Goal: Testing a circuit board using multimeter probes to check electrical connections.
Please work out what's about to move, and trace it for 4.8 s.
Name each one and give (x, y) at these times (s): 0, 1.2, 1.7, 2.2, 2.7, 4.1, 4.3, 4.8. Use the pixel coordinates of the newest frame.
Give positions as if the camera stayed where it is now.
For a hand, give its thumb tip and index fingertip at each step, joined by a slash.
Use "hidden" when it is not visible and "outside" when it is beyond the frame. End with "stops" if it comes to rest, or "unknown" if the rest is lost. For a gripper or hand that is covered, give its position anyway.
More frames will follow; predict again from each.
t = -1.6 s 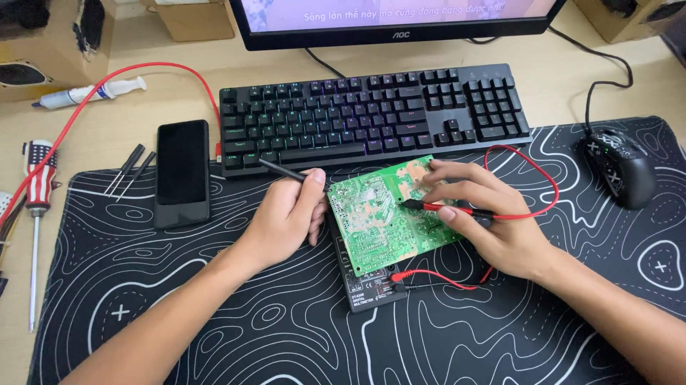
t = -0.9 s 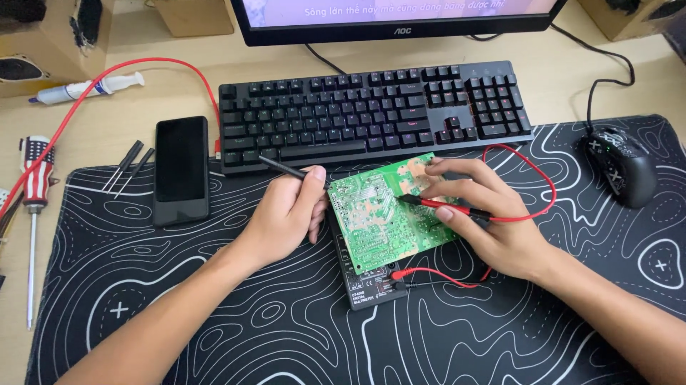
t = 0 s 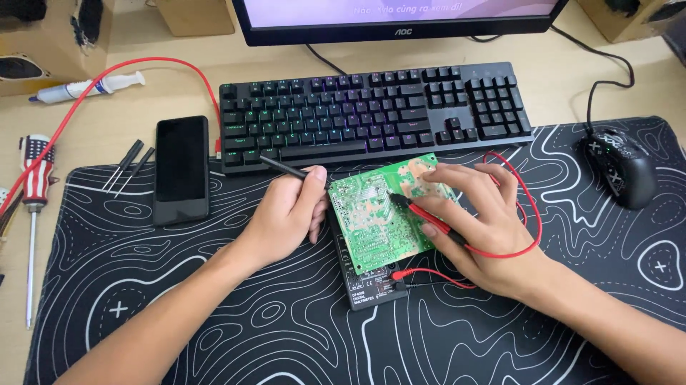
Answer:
red and black multimeter probes: (433, 220) (452, 212) (448, 218) (453, 207) stops
right hand: (429, 220)/(418, 203) (458, 212)/(435, 202) (453, 223)/(431, 209) (459, 204)/(432, 199) (460, 197)/(432, 197) stops

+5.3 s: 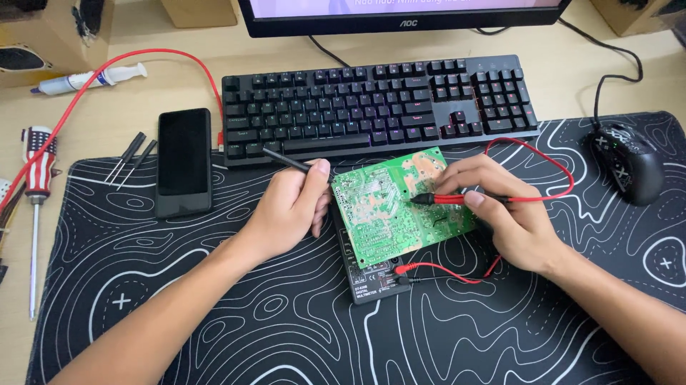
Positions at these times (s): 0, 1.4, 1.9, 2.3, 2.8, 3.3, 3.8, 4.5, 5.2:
red and black multimeter probes: (459, 199) (453, 218) (453, 220) (455, 215) (455, 217) stops
right hand: (468, 193)/(440, 196) (462, 224)/(427, 212) (461, 227)/(427, 212) (465, 220)/(432, 208) (445, 216)/(432, 209) stops

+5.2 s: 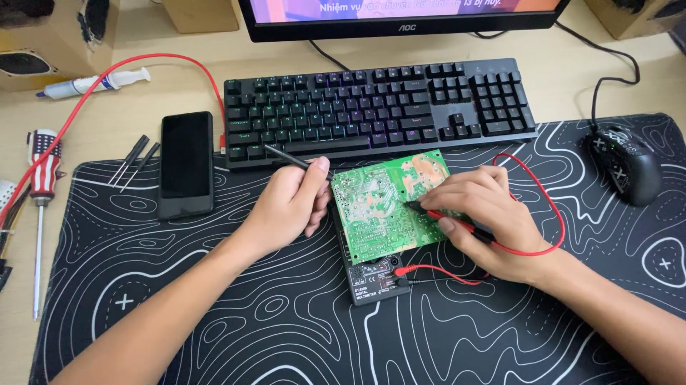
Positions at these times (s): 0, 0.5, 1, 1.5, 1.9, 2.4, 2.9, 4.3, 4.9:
red and black multimeter probes: (450, 220) (447, 220) (450, 217) (449, 218) (450, 215) (448, 216) (450, 208) (449, 222) (453, 206)

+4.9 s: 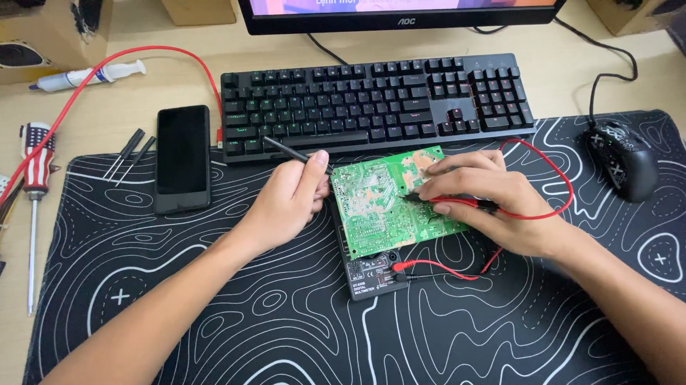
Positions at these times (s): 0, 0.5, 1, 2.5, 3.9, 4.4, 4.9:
red and black multimeter probes: (452, 201) (443, 222) (449, 208) (469, 189) (466, 189) stops
left hand: (327, 157)/(307, 197) (327, 157)/(307, 196) (326, 158)/(308, 197) (324, 154)/(304, 195) (314, 148)/(303, 187) stops
right hand: (440, 211)/(424, 201) (430, 219)/(419, 212) (437, 215)/(422, 211) (462, 195)/(461, 188) (459, 185)/(457, 191) (454, 188)/(453, 194) (454, 185)/(449, 192)

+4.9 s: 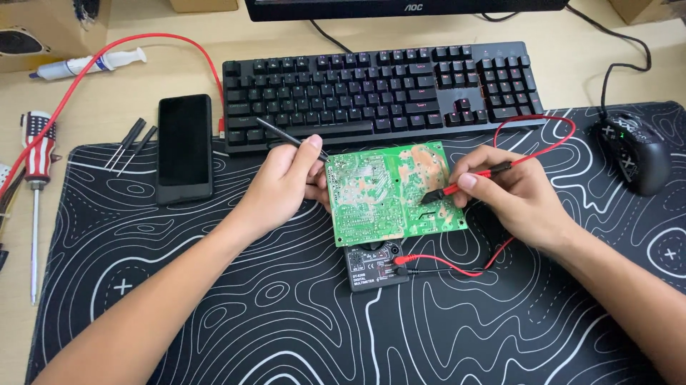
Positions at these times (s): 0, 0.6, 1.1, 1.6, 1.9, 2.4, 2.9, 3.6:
right hand: (460, 177)/(455, 184) (459, 187)/(452, 188) (458, 191)/(452, 190) (457, 190)/(449, 192) (459, 187)/(452, 189) stops

